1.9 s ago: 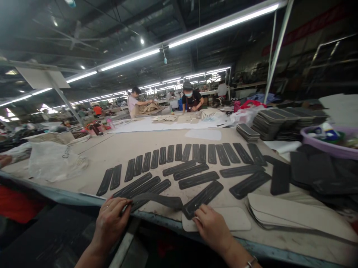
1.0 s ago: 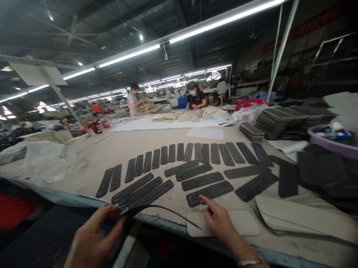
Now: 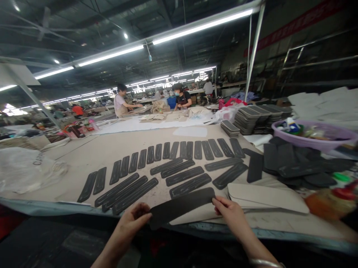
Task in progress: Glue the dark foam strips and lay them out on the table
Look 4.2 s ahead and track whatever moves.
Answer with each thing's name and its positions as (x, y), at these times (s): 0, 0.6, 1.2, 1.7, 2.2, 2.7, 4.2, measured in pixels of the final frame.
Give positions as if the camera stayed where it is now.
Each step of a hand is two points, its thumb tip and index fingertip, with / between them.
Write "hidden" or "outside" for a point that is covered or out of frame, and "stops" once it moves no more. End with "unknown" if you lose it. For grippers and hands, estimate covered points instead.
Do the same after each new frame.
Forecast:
dark foam strip: (182, 206) (198, 210) (200, 211) (199, 212) (197, 211) (197, 211) (191, 219)
beige rounded panel: (200, 214) (200, 214) (200, 214) (200, 214) (200, 214) (200, 214) (189, 219)
left hand: (152, 213)/(149, 211) (171, 210)/(168, 206) (169, 212)/(169, 206) (170, 213)/(170, 210) (170, 211)/(170, 209) (170, 212)/(173, 212) (171, 226)/(174, 238)
right hand: (213, 199)/(211, 203) (227, 208)/(227, 209) (225, 210)/(228, 211) (226, 210)/(229, 211) (225, 209)/(227, 211) (226, 210)/(225, 212) (208, 231)/(210, 209)

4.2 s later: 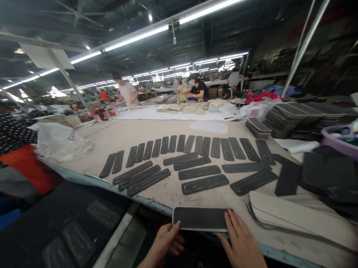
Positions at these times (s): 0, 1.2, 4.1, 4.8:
dark foam strip: (202, 218) (211, 219) (207, 209) (207, 209)
beige rounded panel: (202, 220) (211, 222) (207, 211) (207, 211)
left hand: (181, 220)/(182, 231) (181, 203)/(182, 206) (128, 201)/(128, 195) (196, 211)/(195, 204)
right hand: (220, 235)/(225, 213) (245, 224)/(242, 218) (243, 225)/(244, 212) (288, 226)/(279, 201)

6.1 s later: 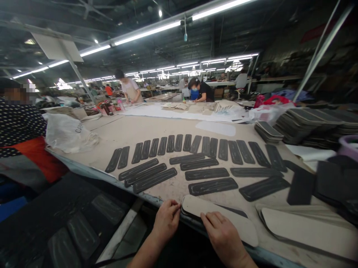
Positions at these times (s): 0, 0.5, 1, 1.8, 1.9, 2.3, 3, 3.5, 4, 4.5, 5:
dark foam strip: (156, 180) (156, 180) (156, 180) (154, 183) (154, 184) (187, 193) (214, 211) stops
left hand: (179, 209)/(183, 209) (181, 213)/(184, 209) (152, 200)/(153, 193) unknown
right hand: (209, 223)/(200, 214) (215, 227)/(203, 218) (213, 226)/(208, 210) (231, 231)/(229, 215) (235, 231)/(233, 216) (243, 220)/(241, 205) (253, 217)/(250, 217) (250, 218)/(249, 221) stops

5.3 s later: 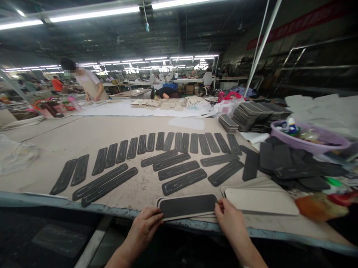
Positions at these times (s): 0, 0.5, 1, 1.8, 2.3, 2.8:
right hand: (219, 204)/(217, 205) (218, 204)/(218, 206) (217, 206)/(216, 208) (180, 227)/(182, 203) (203, 217)/(211, 198) (202, 216)/(210, 197)

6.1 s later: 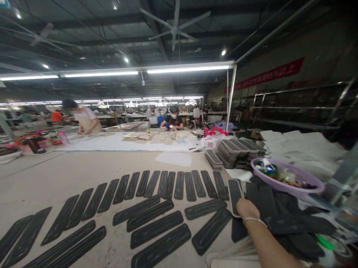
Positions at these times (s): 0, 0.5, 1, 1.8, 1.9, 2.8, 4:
dark foam strip: (162, 248) (162, 248) (162, 248) (162, 248) (163, 247) (165, 267) outside
beige rounded panel: (238, 264) (238, 264) outside outside outside outside outside
right hand: (235, 203)/(239, 206) (231, 200)/(236, 200) outside/(226, 250) outside outside outside/(206, 262) outside

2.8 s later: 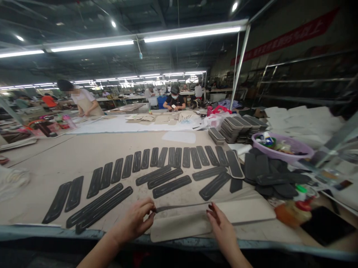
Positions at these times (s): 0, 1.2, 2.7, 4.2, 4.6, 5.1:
dark foam strip: (182, 206) (182, 227) (183, 229) (183, 229) stops
beige rounded panel: (183, 226) (183, 226) (183, 226) (180, 231) stops
left hand: (152, 213)/(155, 214) (152, 226)/(154, 230) (156, 227)/(155, 230) stops
right hand: (211, 214)/(211, 203) (210, 219)/(209, 220) (211, 220)/(208, 211) (208, 221)/(201, 212) (210, 221)/(204, 209) (181, 244)/(173, 227)

